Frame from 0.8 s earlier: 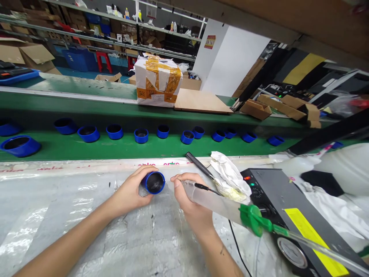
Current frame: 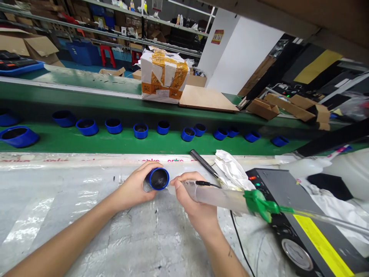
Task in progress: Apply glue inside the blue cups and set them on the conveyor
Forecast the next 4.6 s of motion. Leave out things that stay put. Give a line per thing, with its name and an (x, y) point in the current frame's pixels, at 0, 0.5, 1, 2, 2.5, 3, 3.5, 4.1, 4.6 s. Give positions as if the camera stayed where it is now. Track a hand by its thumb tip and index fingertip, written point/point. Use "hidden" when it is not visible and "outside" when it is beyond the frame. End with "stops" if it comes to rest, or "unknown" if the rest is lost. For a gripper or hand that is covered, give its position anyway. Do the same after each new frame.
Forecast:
blue cup: (159, 178) (158, 179) (159, 179) (156, 180) (158, 181) (158, 180) (158, 180) (156, 177) (39, 135)
clear glue syringe with green cap: (222, 198) (217, 199) (215, 200) (217, 202) (223, 200) (218, 199) (228, 199) (236, 210) (223, 202)
left hand: (154, 188)/(164, 169) (155, 189)/(164, 170) (153, 189)/(165, 171) (157, 189)/(166, 170) (156, 189)/(167, 170) (156, 188)/(167, 172) (154, 189)/(166, 170) (156, 185)/(161, 164) (57, 134)/(24, 124)
right hand: (176, 181)/(176, 186) (170, 182)/(170, 186) (167, 182)/(166, 185) (167, 177)/(168, 177) (174, 172)/(176, 172) (170, 173)/(173, 174) (180, 170)/(182, 171) (189, 174)/(195, 166) (191, 173)/(195, 168)

